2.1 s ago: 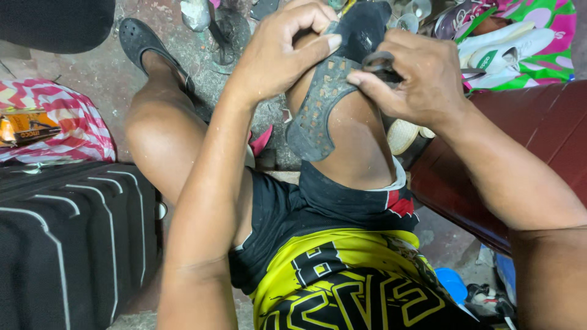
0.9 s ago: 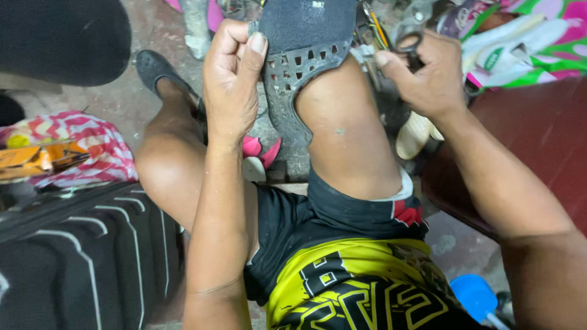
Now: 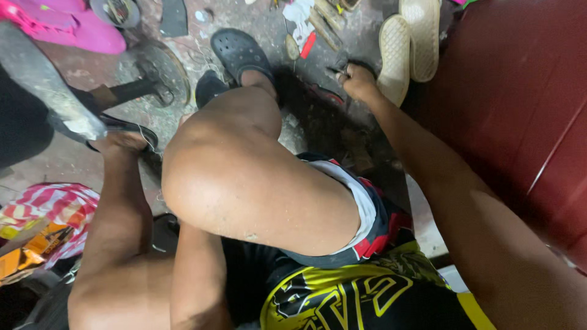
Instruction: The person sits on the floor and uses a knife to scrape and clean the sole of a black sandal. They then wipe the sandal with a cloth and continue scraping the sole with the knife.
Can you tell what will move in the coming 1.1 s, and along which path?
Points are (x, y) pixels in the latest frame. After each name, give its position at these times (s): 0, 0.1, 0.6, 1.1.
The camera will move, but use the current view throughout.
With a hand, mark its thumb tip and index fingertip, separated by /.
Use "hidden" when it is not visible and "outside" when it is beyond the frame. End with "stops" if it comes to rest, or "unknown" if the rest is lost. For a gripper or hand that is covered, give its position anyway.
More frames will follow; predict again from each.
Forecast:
black perforated sandal piece: (211, 89) (211, 87) (205, 67) (162, 45)
dark scissor-like scraping blade: (341, 72) (337, 66) (305, 45) hidden
left hand: (206, 102)/(209, 109) (203, 89)/(206, 96) (184, 49)/(189, 59) (136, 19)/(146, 21)
right hand: (323, 65)/(332, 64) (321, 58)/(328, 56) (292, 46)/(294, 22) (252, 2)/outside

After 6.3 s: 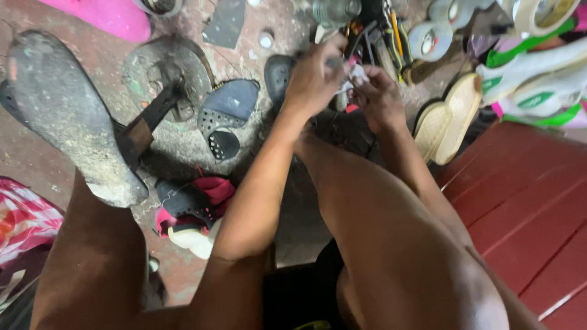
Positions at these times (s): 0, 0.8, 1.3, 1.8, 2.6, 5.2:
small white cloth: (354, 78) (343, 90) (379, 50) (368, 44) (350, 34) hidden
small clear glass bottle: (335, 9) (335, 9) (344, 24) (352, 38) (337, 62) hidden
left hand: (365, 54)/(355, 21) (341, 78)/(346, 60) unknown
right hand: (348, 61)/(347, 54) (344, 72)/(335, 74) (386, 34)/(375, 31) (399, 11)/(389, 13) (354, 22)/(343, 25) (339, 29)/(349, 20)

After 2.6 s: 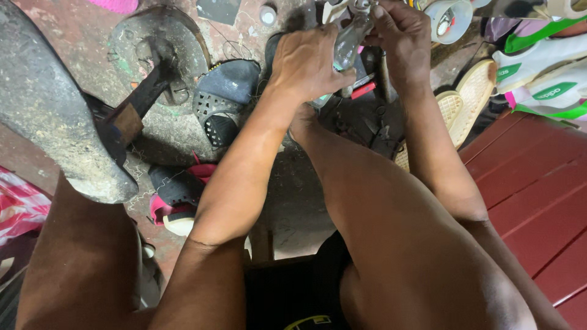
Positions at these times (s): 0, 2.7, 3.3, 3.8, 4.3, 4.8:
black perforated sandal piece: (225, 92) (225, 92) (225, 92) (225, 92) (228, 100) (253, 168)
small white cloth: (367, 9) hidden hidden hidden (411, 141) (514, 231)
small clear glass bottle: (349, 42) hidden hidden (345, 16) stops
right hand: outside (355, 2)/outside (348, 11)/(364, 1) (363, 10)/(367, 11) (408, 133)/(405, 123) (535, 222)/(538, 214)

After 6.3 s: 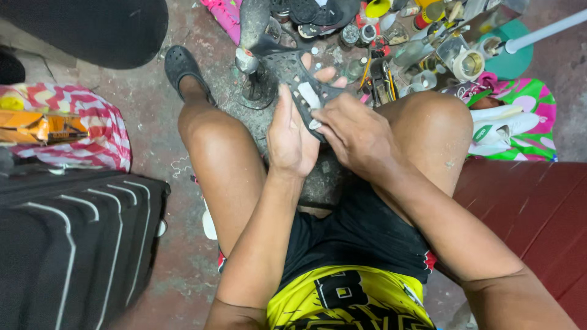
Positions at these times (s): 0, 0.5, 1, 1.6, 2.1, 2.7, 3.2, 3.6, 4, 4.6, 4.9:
black perforated sandal piece: (292, 78) (298, 116) (303, 112) (282, 87) (300, 63) (299, 79) (297, 96) (298, 75) (264, 81) (271, 101) (265, 96)
small white cloth: (311, 101) (286, 100) (303, 102) (261, 139) (268, 116) (296, 67) (311, 79) (320, 90) (279, 124) (296, 92) (270, 148)
left hand: (281, 87)/(311, 60) (274, 94)/(302, 83) (282, 88)/(295, 82) (212, 87)/(254, 50) (262, 82)/(284, 52) (285, 91)/(281, 51) (287, 113)/(281, 62) (278, 103)/(281, 69) (223, 102)/(270, 71) (225, 99)/(272, 63) (216, 98)/(267, 59)
right hand: (320, 130)/(317, 116) (296, 105)/(294, 95) (305, 94)/(310, 88) (267, 137)/(265, 128) (277, 101)/(281, 99) (300, 70)/(302, 66) (324, 72)/(325, 66) (325, 83)/(326, 76) (290, 118)/(289, 109) (298, 89)/(299, 80) (280, 147)/(277, 141)

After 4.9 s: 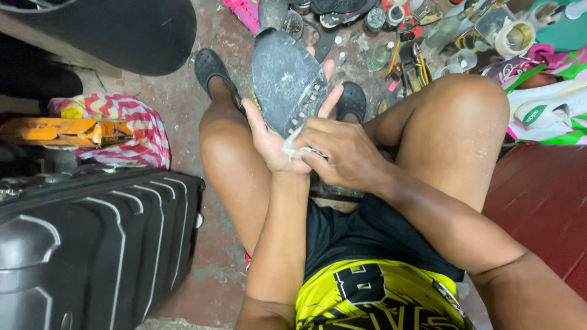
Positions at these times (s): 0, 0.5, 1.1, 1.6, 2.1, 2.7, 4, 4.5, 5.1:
black perforated sandal piece: (289, 92) (290, 99) (275, 90) (283, 86) (307, 79) (375, 33) (365, 103) (360, 94) (394, 112)
dark scissor-like scraping blade: hidden hidden hidden hidden hidden hidden (422, 132) (418, 131) (468, 112)
small white cloth: (295, 145) (321, 104) (321, 115) (298, 151) (527, 95) (368, 109) (404, 153) stops
left hand: (239, 97)/(289, 52) (238, 96)/(289, 51) (220, 88)/(269, 44) (234, 98)/(278, 56) (281, 89)/(310, 62) (371, 17)/outside (358, 107)/(347, 88) (351, 95)/(346, 88) (385, 106)/(364, 108)
right hand: (306, 144)/(302, 138) (331, 105)/(329, 100) (328, 123)/(330, 123) (312, 162)/(311, 158) (547, 86)/(543, 90) (423, 111)/(431, 102) (415, 135)/(427, 129) (410, 138)/(416, 135) (462, 104)/(461, 113)

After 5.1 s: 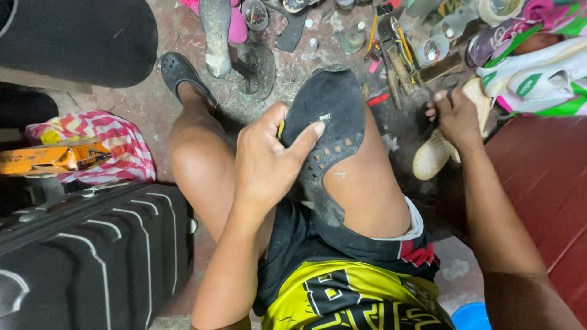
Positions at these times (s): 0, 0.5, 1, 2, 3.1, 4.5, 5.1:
black perforated sandal piece: (328, 133) (342, 134) (339, 139) (345, 132) (344, 134) (343, 112) (348, 106)
dark scissor-like scraping blade: (440, 99) (437, 123) (428, 135) (428, 126) (413, 141) (379, 101) (404, 118)
left hand: (316, 128)/(296, 131) (338, 119)/(311, 111) (332, 120)/(302, 120) (338, 113)/(308, 110) (344, 116)/(312, 110) (346, 96)/(333, 69) (349, 98)/(337, 86)
right hand: (433, 91)/(433, 100) (378, 134)/(401, 130) (369, 144)/(395, 135) (366, 138)/(394, 133) (358, 154)/(386, 148) (359, 114)/(375, 113) (356, 133)/(383, 124)

